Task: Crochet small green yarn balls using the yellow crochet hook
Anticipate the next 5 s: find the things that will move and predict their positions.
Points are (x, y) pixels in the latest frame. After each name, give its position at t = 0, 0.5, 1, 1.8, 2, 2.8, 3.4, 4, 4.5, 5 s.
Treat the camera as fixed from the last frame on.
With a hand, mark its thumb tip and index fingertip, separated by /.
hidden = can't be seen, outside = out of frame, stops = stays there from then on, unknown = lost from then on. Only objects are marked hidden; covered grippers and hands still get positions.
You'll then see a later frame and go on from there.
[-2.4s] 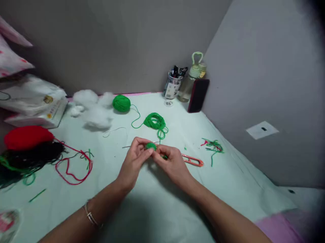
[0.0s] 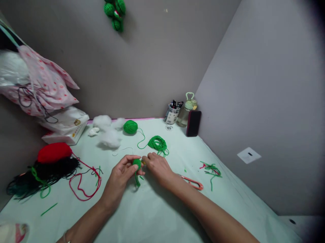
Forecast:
small green crocheted ball: (137, 164) (107, 152) (138, 170) (142, 169) (142, 169) (143, 173) (139, 168) (151, 175) (145, 174) (145, 174)
yellow crochet hook: (143, 163) (163, 192) (160, 182) (161, 188) (162, 186) (152, 193) (159, 213) (162, 177) (164, 196) (166, 194)
left hand: (141, 162)/(140, 158) (113, 149)/(109, 148) (142, 168)/(142, 167) (145, 170)/(145, 164) (145, 170)/(144, 164) (145, 175)/(146, 170) (142, 168)/(138, 164) (152, 176)/(150, 174) (149, 176)/(145, 172) (148, 178)/(146, 173)
right hand: (149, 164)/(144, 166) (172, 200)/(155, 191) (159, 179)/(157, 184) (151, 181)/(141, 180) (153, 180)/(143, 179) (148, 194)/(140, 187) (150, 211)/(140, 216) (152, 177)/(157, 178) (151, 184)/(148, 194) (153, 180)/(150, 190)

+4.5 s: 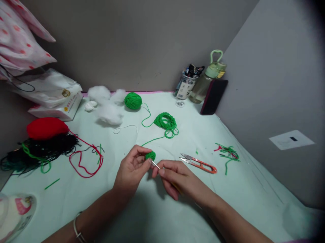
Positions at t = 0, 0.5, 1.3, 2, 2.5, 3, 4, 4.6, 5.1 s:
small green crocheted ball: (150, 157) (150, 156) (144, 148) (148, 150) (152, 156) (152, 158) stops
wad of white stuffing: (118, 97) (118, 97) (118, 97) (118, 97) (118, 97) (118, 97) (118, 97) (113, 93) (129, 132)
left hand: (155, 159)/(150, 154) (154, 161)/(151, 155) (144, 151)/(146, 140) (150, 153)/(149, 145) (155, 158)/(152, 153) (156, 158)/(151, 157) (150, 160)/(156, 154) (117, 136)/(117, 126) (116, 133)/(114, 136)
right hand: (157, 168)/(154, 180) (160, 165)/(156, 175) outside (154, 166)/(155, 164) (157, 162)/(159, 158) (157, 167)/(157, 178) (131, 102)/(129, 106) (115, 90)/(115, 90) (128, 111)/(137, 112)

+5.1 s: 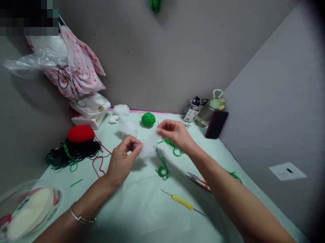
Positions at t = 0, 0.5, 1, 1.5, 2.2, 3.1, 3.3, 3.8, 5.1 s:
small green crocheted ball: (162, 171) (162, 171) (162, 171) (162, 171) (164, 171) (162, 168) (165, 168) (170, 162) (162, 166)
wad of white stuffing: (149, 145) (162, 145) (152, 164) (136, 153) (114, 138) stops
small tuft of white stuffing: hidden hidden hidden (178, 164) (147, 154) (154, 170) (157, 171) (161, 167) (158, 170)
left hand: (142, 145)/(140, 147) (144, 146)/(141, 127) (157, 161)/(156, 168) (140, 137)/(131, 116) (152, 151)/(151, 152) (162, 172)/(166, 164) (165, 173)/(168, 164) (165, 163)/(161, 162) (163, 166)/(164, 161)
right hand: (155, 130)/(159, 131) (161, 139)/(162, 138) (153, 157)/(149, 149) (173, 166)/(172, 168) (165, 177)/(166, 169) (175, 164)/(174, 159) (167, 172)/(162, 171) (169, 165)/(169, 162) (163, 176)/(159, 159)

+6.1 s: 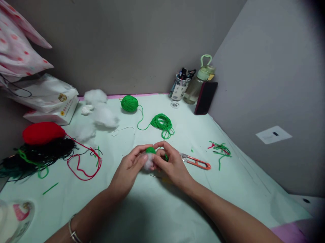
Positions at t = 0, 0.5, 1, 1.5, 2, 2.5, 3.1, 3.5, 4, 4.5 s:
small green crocheted ball: (150, 151) (144, 154) (146, 153) (147, 153) (145, 158) (149, 152) (147, 154) (148, 153) (145, 155) (150, 153)
small tuft of white stuffing: (148, 162) (144, 164) (145, 167) (147, 165) (143, 170) (149, 162) (149, 165) (150, 164) (147, 167) (151, 165)
left hand: (151, 153)/(153, 147) (148, 157)/(146, 152) (149, 154)/(150, 152) (151, 155)/(152, 150) (148, 157)/(149, 156) (150, 155)/(152, 148) (150, 156)/(151, 153) (152, 156)/(152, 151) (148, 158)/(150, 153) (150, 154)/(152, 149)
right hand: (150, 154)/(153, 151) (146, 167)/(144, 159) (147, 157)/(148, 156) (148, 156)/(148, 158) (146, 162)/(149, 163) (151, 156)/(153, 156) (150, 158)/(152, 160) (152, 158)/(151, 159) (149, 155)/(150, 159) (151, 158)/(153, 155)

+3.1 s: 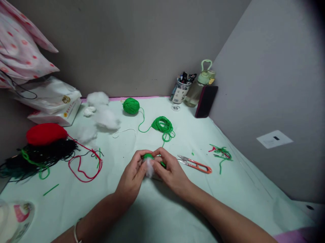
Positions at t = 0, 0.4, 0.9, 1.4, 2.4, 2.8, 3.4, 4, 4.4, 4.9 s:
small green crocheted ball: (148, 157) (149, 156) (145, 157) (151, 155) (132, 144) (137, 148) (142, 154) (144, 153) (145, 153) (146, 155)
yellow crochet hook: (171, 184) (171, 184) (171, 184) (171, 184) (171, 184) (164, 182) (162, 181) (166, 178) (167, 174) (170, 182)
small tuft of white stuffing: (149, 168) (150, 167) (148, 169) (152, 168) (134, 154) (137, 159) (140, 163) (142, 160) stops
left hand: (150, 159)/(152, 155) (153, 159)/(153, 153) (148, 160)/(151, 156) (151, 157)/(153, 151) (134, 144)/(135, 139) (138, 148)/(139, 144) (142, 154)/(147, 146) (144, 155)/(147, 144) (145, 156)/(148, 145) (147, 156)/(152, 155)
right hand: (150, 161)/(153, 162) (152, 160)/(152, 161) (150, 157)/(151, 162) (151, 160)/(154, 158) (165, 171)/(165, 172) (162, 187)/(163, 194) (147, 162)/(147, 174) (147, 163)/(149, 169) (151, 160)/(150, 169) (149, 159)/(151, 172)

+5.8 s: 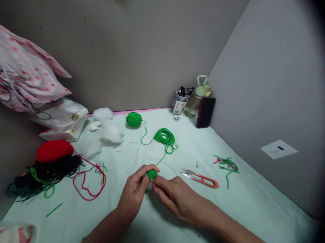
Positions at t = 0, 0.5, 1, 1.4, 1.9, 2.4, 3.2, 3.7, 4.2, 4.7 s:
small green crocheted ball: (152, 174) (134, 155) (143, 162) (147, 166) (152, 169) (151, 171) (151, 172) (150, 172) (148, 174) (146, 173)
yellow crochet hook: (174, 216) (174, 225) (171, 229) stops
small tuft of white stuffing: (139, 171) (134, 168) (145, 176) (148, 180) (152, 183) (152, 181) (152, 182) (153, 179) (148, 178) (147, 174)
left hand: (152, 172)/(158, 171) (133, 155)/(135, 150) (145, 163)/(147, 157) (150, 167)/(150, 162) (154, 172)/(153, 165) (156, 173)/(154, 168) (157, 174)/(152, 171) (154, 171)/(149, 170) (153, 172)/(149, 172) (149, 169)/(147, 169)
right hand: (154, 189)/(158, 198) (156, 212)/(163, 224) (154, 176)/(160, 190) (155, 172)/(156, 167) (154, 175)/(165, 185) (155, 182)/(159, 191) (153, 180)/(161, 191) (153, 177)/(163, 185) (152, 186)/(153, 194) (162, 171)/(171, 179)

